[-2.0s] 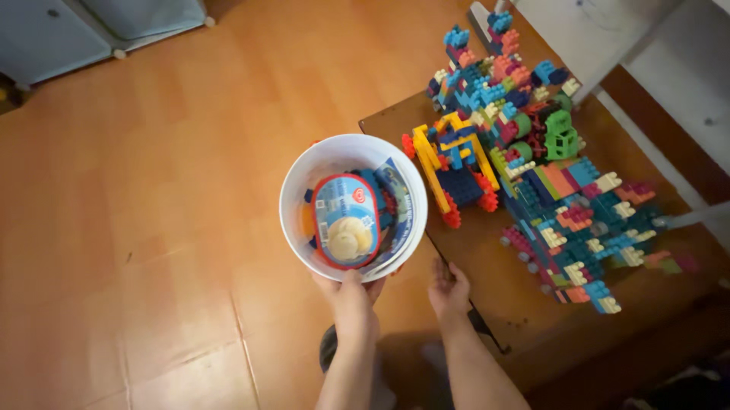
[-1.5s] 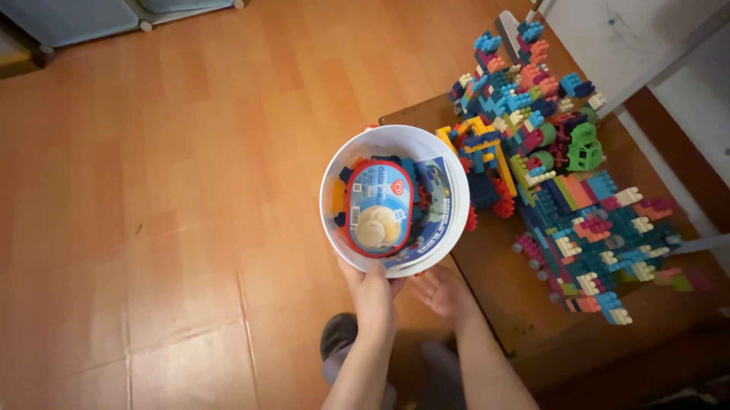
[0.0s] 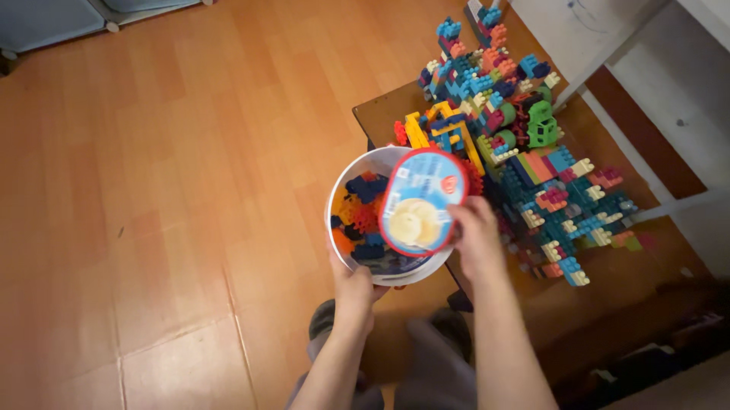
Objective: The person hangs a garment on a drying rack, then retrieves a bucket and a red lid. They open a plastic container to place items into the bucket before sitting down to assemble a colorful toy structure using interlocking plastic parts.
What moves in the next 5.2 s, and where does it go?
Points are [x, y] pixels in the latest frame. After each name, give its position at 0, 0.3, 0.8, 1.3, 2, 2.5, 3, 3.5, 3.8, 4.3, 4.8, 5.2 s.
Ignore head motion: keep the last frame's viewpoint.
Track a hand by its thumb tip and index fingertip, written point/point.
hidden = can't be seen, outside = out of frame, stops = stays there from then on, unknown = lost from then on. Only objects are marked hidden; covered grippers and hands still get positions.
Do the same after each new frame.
white plastic bucket: hidden hidden hidden [403, 225] [359, 218] [381, 248] [389, 213] stops
red oval lid with ice cream label: [423, 203] [477, 197] [419, 217] [387, 230] [355, 228] [377, 254] [378, 228] stops
oval plastic tub of screws: [423, 205] [478, 199] [417, 216] [380, 229] [347, 233] [373, 264] [372, 255] [370, 240] stops
yellow toy vehicle with red gear wheels: [443, 137] [443, 137] [443, 137] [443, 137] [443, 137] [443, 137] [443, 137] [480, 118] [471, 141] [473, 142] [469, 149] [484, 138]
left hand: [369, 271]/[342, 228] [351, 247]/[340, 230] [360, 245]/[359, 229] [359, 269]/[343, 240] [335, 263]/[336, 249] [345, 274]/[346, 275] [383, 228]/[370, 219] [430, 226]/[420, 213] [425, 220]/[418, 207] [410, 218]/[402, 206] [381, 206]/[367, 197] [370, 193]/[390, 193]
right hand: [450, 210]/[454, 203] [511, 198]/[510, 190] [450, 208]/[456, 198] [399, 232]/[405, 220] [414, 234]/[416, 228] [418, 247]/[418, 243] [463, 197]/[467, 194] [451, 203]/[454, 186] [465, 214]/[463, 200] [475, 207]/[479, 195] [479, 201]/[484, 194] [474, 208]/[475, 193]

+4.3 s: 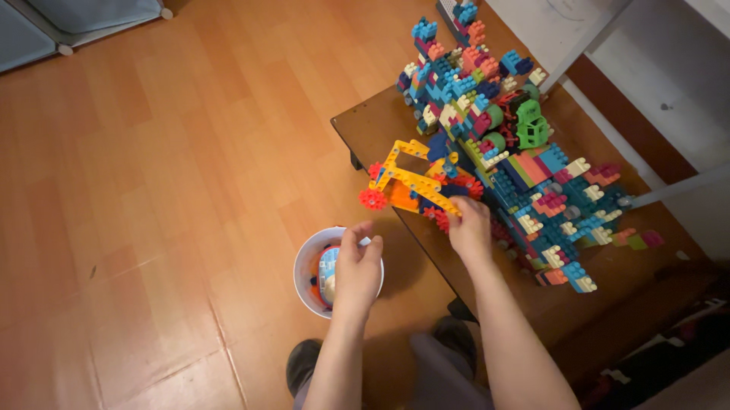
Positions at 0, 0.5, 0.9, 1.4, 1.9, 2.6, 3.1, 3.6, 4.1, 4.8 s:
yellow toy vehicle with red gear wheels: [420, 183] [410, 200] [400, 222] [416, 236] [428, 230] [428, 276] [363, 244] [362, 239] [362, 237] [356, 244]
left hand: [380, 238]/[372, 224] [348, 226]/[335, 217] [332, 218]/[357, 212] [376, 242]/[373, 220] [378, 241]/[373, 219] [399, 246]/[389, 220] [367, 231]/[327, 216] [377, 238]/[340, 217] [384, 241]/[357, 219] [372, 236]/[342, 219]
right hand: [451, 213]/[453, 201] [454, 208]/[457, 200] [448, 218]/[447, 202] [469, 205]/[476, 175] [457, 205]/[461, 184] [450, 203]/[426, 184] [439, 210]/[427, 201] [429, 226]/[428, 198] [432, 226]/[428, 204] [426, 248]/[423, 206]

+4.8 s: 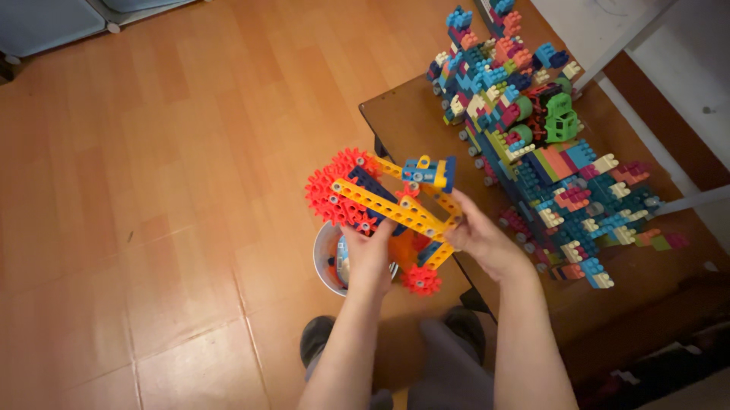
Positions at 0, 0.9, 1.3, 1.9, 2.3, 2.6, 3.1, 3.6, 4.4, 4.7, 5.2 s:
red oval lid with ice cream label: [343, 259] [343, 259] [343, 259] [343, 259] [343, 259] [343, 259] [355, 235] [349, 225] [350, 230] stops
oval plastic tub of screws: [352, 251] [352, 251] [352, 251] [352, 251] [352, 251] [352, 251] [352, 251] [352, 232] [356, 242] [358, 246] [360, 249]
yellow toy vehicle with red gear wheels: [386, 213] [454, 200] [468, 196] [450, 177] stops
left hand: [394, 217]/[366, 200] [431, 231]/[430, 221] [430, 227]/[423, 213] [414, 223]/[412, 217] [373, 204]/[373, 197] [336, 228]/[338, 228] [357, 253]/[341, 246] [358, 250]/[339, 244] [364, 256]/[344, 234] [365, 253]/[344, 235] [364, 243]/[351, 241]
right hand: [446, 233]/[446, 193] [457, 230]/[480, 203] [453, 237]/[482, 205] [478, 228]/[487, 221] [449, 216]/[445, 213] [381, 237]/[380, 238] [379, 262]/[386, 257] [376, 255]/[386, 233] [368, 259]/[379, 233] [369, 259]/[383, 234] [371, 258]/[376, 226]

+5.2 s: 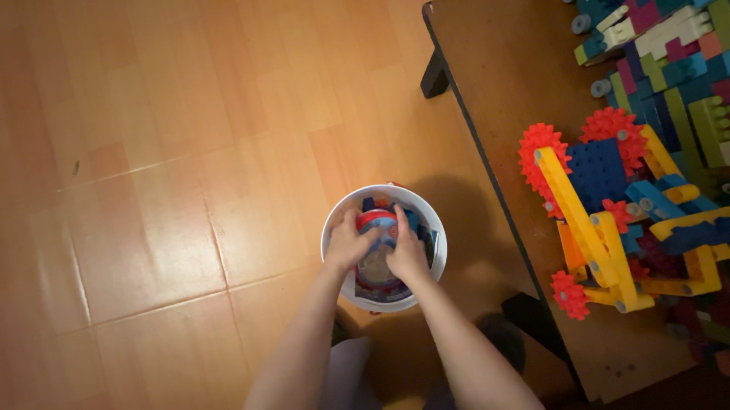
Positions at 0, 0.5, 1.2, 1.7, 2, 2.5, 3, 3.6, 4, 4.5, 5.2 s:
red oval lid with ice cream label: [378, 245] [386, 254] [428, 222] [448, 219] [465, 222] [533, 237] [387, 164] hidden hidden hidden hidden
oval plastic tub of screws: [378, 249] [371, 226] outside stops
yellow toy vehicle with red gear wheels: [618, 212] [618, 212] [618, 212] [618, 212] [618, 212] [618, 212] [618, 212] [618, 212] [618, 212] [576, 276] [450, 367]
blue toy screwdriver: hidden hidden hidden hidden [384, 228] [367, 229] [356, 216] [398, 235] [504, 267] [524, 270] [542, 313]
left hand: [380, 229]/[362, 220] [344, 202]/[358, 210] [375, 231]/[371, 227] [384, 236]/[381, 231] [391, 234]/[375, 224] [365, 221]/[371, 222] [356, 208]/[355, 208] [385, 254]/[388, 235] [443, 300]/[435, 271] [443, 311]/[435, 285] [401, 281]/[364, 247]
right hand: [383, 247]/[399, 208] [402, 245]/[408, 234] [442, 202]/[450, 184] [438, 208]/[446, 189] [444, 205]/[450, 189] [432, 170]/[447, 158] [404, 157]/[411, 158] [384, 239]/[378, 234] [487, 270]/[494, 271] [511, 284]/[526, 274] [504, 331]/[493, 311]

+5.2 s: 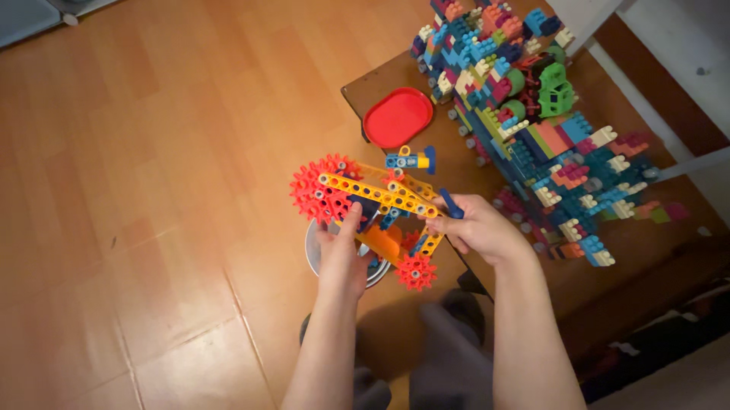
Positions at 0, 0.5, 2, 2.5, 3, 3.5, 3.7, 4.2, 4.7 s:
yellow toy vehicle with red gear wheels: [371, 211] [357, 218] [290, 207] [295, 208] [296, 205] [299, 198] [301, 208] [296, 212] [297, 214]
blue toy screwdriver: [452, 204] [441, 201] [383, 208] [385, 206] [383, 213] [378, 215] [375, 216] [374, 217] [372, 209]
left hand: [356, 208]/[334, 206] [363, 219]/[342, 206] [319, 211]/[301, 208] [321, 214]/[303, 209] [322, 210]/[304, 207] [321, 212]/[272, 208] [324, 213]/[280, 213] [318, 218]/[276, 216] [318, 220]/[275, 219]
right hand: [432, 222]/[426, 217] [413, 219]/[407, 208] [389, 202]/[379, 214] [375, 205]/[370, 209] [386, 195]/[386, 221] [372, 221]/[382, 210] [375, 225]/[381, 213] [370, 222]/[377, 217] [360, 215]/[365, 205]

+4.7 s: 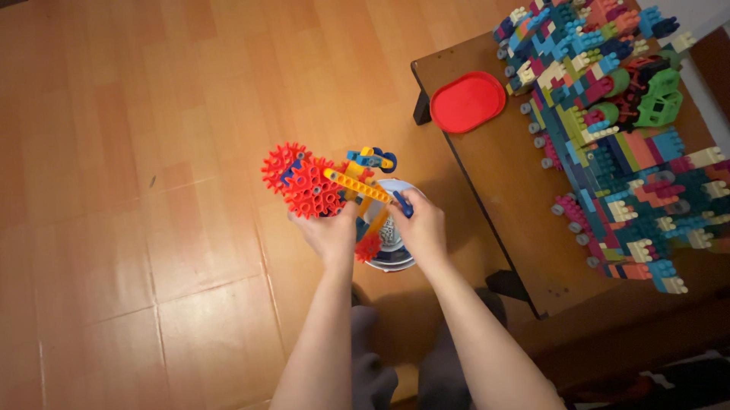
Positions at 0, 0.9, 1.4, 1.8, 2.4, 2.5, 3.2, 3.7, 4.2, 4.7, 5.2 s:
oval plastic tub of screws: [389, 228] [389, 228] [389, 228] [389, 228] [373, 224] [372, 223] [421, 192] [475, 211] [515, 244] stops
yellow toy vehicle with red gear wheels: [333, 190] [335, 188] [324, 190] [320, 193] [316, 200] [313, 197] [312, 175] [372, 188] [379, 195] [379, 186] [385, 182]
blue toy screwdriver: [403, 204] [400, 205] [414, 202] [425, 203] [441, 206] [443, 207] [461, 210] [500, 223] [462, 185] [425, 205] [430, 205]
left hand: [347, 201]/[306, 189] [349, 199]/[304, 188] [338, 197]/[293, 189] [333, 197]/[287, 194] [330, 207]/[294, 196] [329, 204]/[290, 194] [326, 174]/[303, 160] [381, 189]/[342, 172] [394, 195]/[339, 176] [395, 208]/[352, 180] [396, 209]/[343, 170]
right hand: [389, 206]/[397, 199] [390, 207]/[399, 196] [403, 210]/[413, 198] [416, 206]/[421, 200] [396, 231]/[399, 235] [397, 233]/[398, 236] [453, 217]/[456, 212] [491, 225]/[500, 229] [451, 195]/[452, 192] [414, 210]/[418, 196] [428, 210]/[421, 203]

